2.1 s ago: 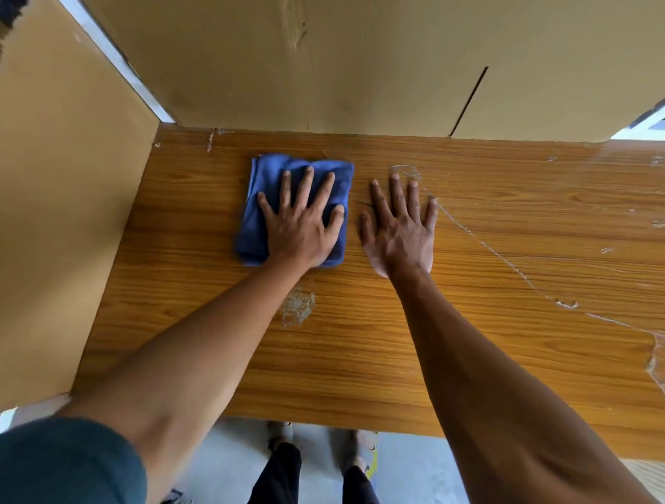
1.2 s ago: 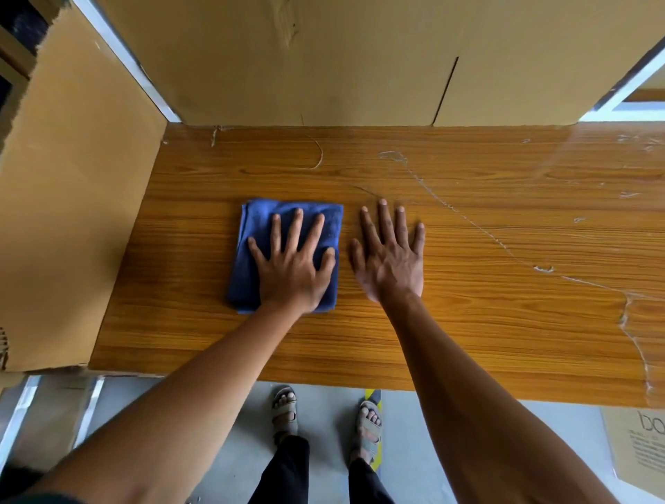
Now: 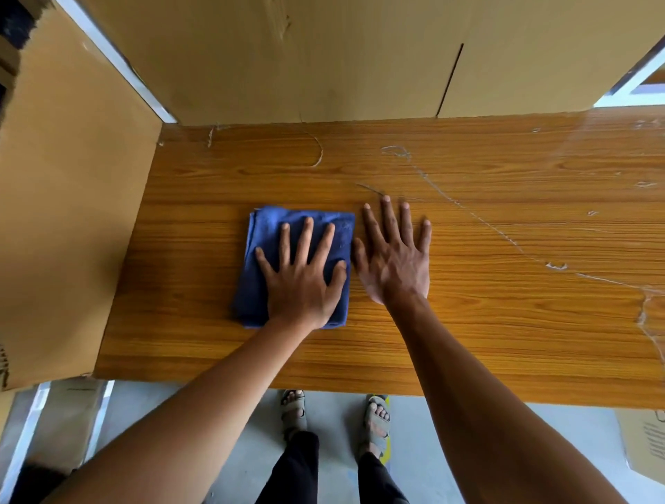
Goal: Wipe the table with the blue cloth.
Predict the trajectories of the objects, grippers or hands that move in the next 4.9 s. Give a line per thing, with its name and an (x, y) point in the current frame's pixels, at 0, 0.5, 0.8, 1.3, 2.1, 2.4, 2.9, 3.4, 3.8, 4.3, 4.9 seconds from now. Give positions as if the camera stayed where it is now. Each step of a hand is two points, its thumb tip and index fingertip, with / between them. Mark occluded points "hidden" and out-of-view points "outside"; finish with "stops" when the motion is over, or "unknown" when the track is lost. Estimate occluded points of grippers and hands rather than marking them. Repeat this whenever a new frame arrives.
folded blue cloth: (294, 267) (289, 269) (285, 200) (279, 321) (279, 238) (281, 302) (279, 261) (272, 261) (268, 310) (279, 326) (332, 343)
left hand: (339, 262)/(325, 227) (330, 263)/(316, 230) (325, 190)/(309, 164) (323, 318)/(308, 279) (321, 230)/(305, 200) (322, 299)/(308, 262) (321, 258)/(304, 225) (314, 257)/(298, 224) (312, 303)/(296, 266) (323, 321)/(308, 283) (380, 344)/(364, 303)
right hand: (361, 237)/(375, 203) (360, 239)/(374, 204) (360, 239)/(374, 204) (360, 275)/(376, 238) (360, 274)/(377, 238) (359, 275)/(376, 238) (359, 275)/(376, 238) (358, 275)/(376, 239) (359, 275)/(376, 238) (358, 275)/(376, 239) (419, 293)/(430, 255)

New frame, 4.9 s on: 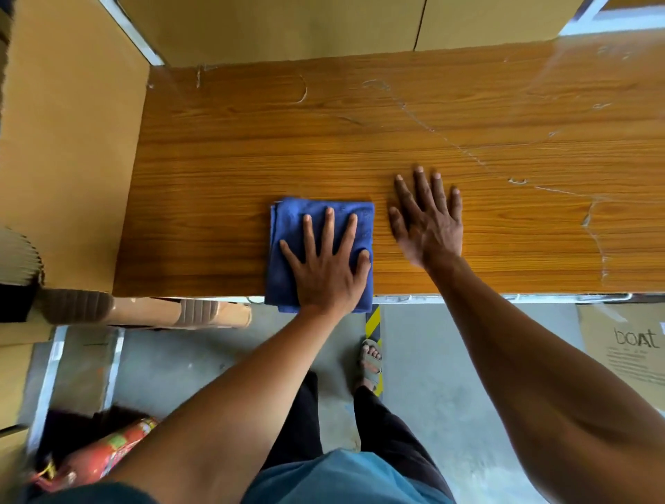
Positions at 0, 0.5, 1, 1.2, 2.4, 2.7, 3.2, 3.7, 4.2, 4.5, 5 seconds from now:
folded blue cloth: (321, 255) (332, 212) (330, 173) (331, 239) (328, 245) (322, 173) (324, 178) (326, 160) (317, 137) (312, 125) (315, 139)
left hand: (363, 253)/(348, 220) (372, 212)/(358, 180) (371, 167)/(353, 140) (372, 235)/(358, 202) (368, 241)/(353, 207) (364, 165)/(346, 138) (364, 171)/(350, 142) (364, 156)/(350, 127) (355, 131)/(341, 104) (352, 116)/(336, 91) (355, 131)/(342, 104)
right hand: (395, 205)/(405, 173) (403, 201)/(413, 168) (402, 201)/(413, 168) (402, 202)/(412, 169) (402, 202)/(414, 168) (399, 199)/(409, 168) (385, 129)/(393, 100) (385, 124)/(394, 95) stops

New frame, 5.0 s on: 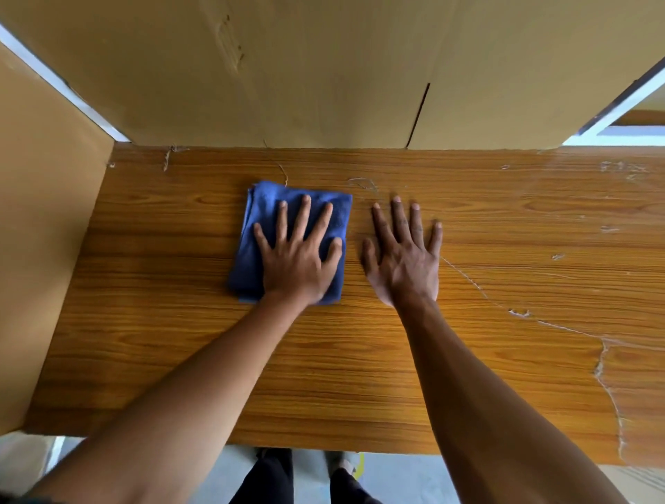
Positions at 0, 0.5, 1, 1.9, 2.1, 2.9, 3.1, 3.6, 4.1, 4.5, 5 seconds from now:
folded blue cloth: (291, 244) (257, 191) (243, 191) (310, 191) (262, 189) (278, 192) (288, 190) (299, 210) (342, 263) (355, 219) (364, 211)
left hand: (336, 239)/(323, 206) (297, 177)/(277, 154) (286, 180)/(268, 155) (355, 184)/(337, 157) (296, 172)/(284, 152) (321, 178)/(305, 154) (329, 182)/(320, 157) (342, 203)/(338, 174) (391, 263)/(384, 223) (405, 213)/(400, 182) (416, 209)/(402, 174)
right hand: (370, 238)/(385, 204) (371, 239)/(386, 204) (372, 239)/(387, 203) (370, 238)/(387, 203) (370, 238)/(386, 202) (370, 239)/(386, 202) (372, 239)/(388, 204) (374, 237)/(387, 204) (430, 251)/(437, 216) (436, 247)/(443, 212) (436, 248)/(442, 214)

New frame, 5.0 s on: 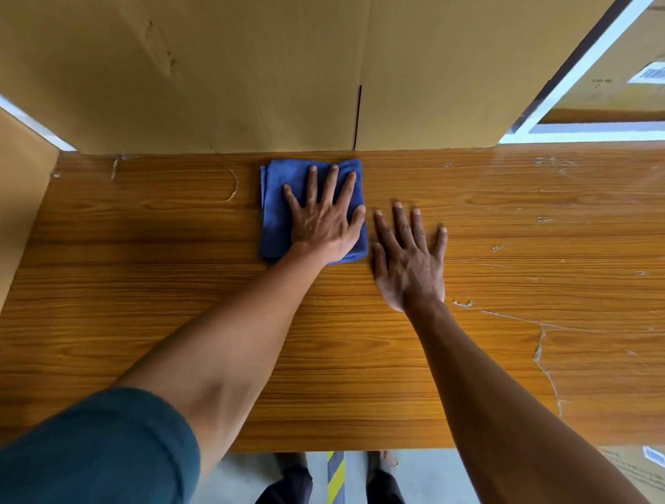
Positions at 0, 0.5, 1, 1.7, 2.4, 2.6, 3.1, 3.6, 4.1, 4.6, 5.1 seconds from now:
folded blue cloth: (313, 211) (335, 243) (344, 234) (342, 209) (335, 197) (343, 248) (340, 243) (342, 244) (338, 229) (330, 219) (331, 211)
left hand: (362, 206)/(349, 174) (379, 232)/(366, 200) (387, 231)/(376, 198) (387, 195)/(374, 169) (373, 190)/(367, 163) (381, 243)/(376, 212) (379, 237)/(373, 206) (381, 239)/(374, 207) (379, 223)/(370, 194) (374, 212)/(362, 186) (374, 203)/(363, 177)
right hand: (381, 243)/(386, 210) (419, 238)/(419, 206) (420, 231)/(421, 198) (420, 231)/(421, 200) (419, 232)/(421, 199) (420, 231)/(422, 199) (421, 231)/(422, 199) (420, 232)/(422, 199) (420, 232)/(421, 200) (417, 255)/(419, 220) (417, 254)/(420, 219)

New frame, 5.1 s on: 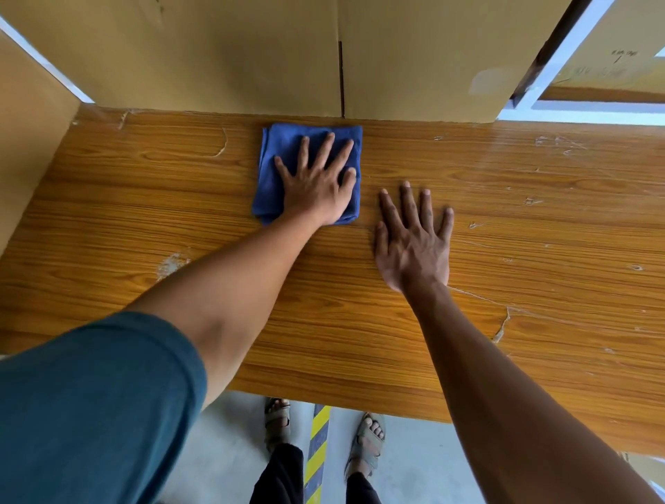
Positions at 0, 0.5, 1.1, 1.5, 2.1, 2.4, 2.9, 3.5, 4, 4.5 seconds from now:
folded blue cloth: (309, 174) (291, 296) (300, 270) (302, 257) (303, 219) (282, 341) (294, 248) (295, 240) (297, 253) (294, 309)
left hand: (351, 169)/(346, 144) (337, 295)/(332, 258) (346, 270)/(341, 235) (347, 259)/(342, 223) (348, 218)/(342, 187) (330, 346)/(324, 303) (341, 249)/(335, 215) (341, 239)/(332, 207) (344, 252)/(336, 217) (342, 310)/(337, 269)
right hand: (385, 222)/(394, 188) (379, 263)/(388, 226) (379, 257)/(388, 221) (379, 259)/(388, 222) (379, 258)/(389, 221) (377, 280)/(389, 241) (377, 300)/(388, 260) stops

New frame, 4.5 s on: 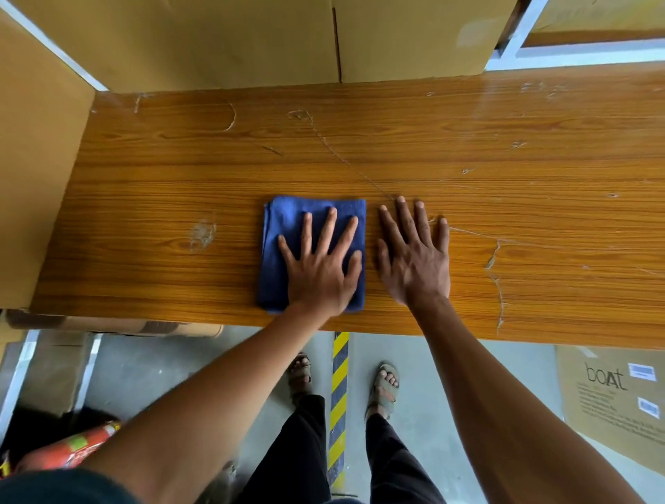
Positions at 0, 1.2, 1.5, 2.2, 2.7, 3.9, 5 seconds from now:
folded blue cloth: (313, 255) (393, 202) (396, 225) (400, 206) (398, 195) (393, 215) (397, 218)
left hand: (355, 252)/(347, 218) (440, 200)/(428, 169) (443, 229)/(432, 193) (443, 204)/(434, 174) (442, 191)/(432, 161) (436, 212)/(430, 180) (437, 220)/(430, 186)
right hand: (383, 240)/(391, 206) (477, 226)/(487, 192) (476, 228)/(484, 195) (483, 216)/(485, 184) (482, 217)/(486, 183) (481, 217)/(485, 183) (473, 163)/(487, 132)

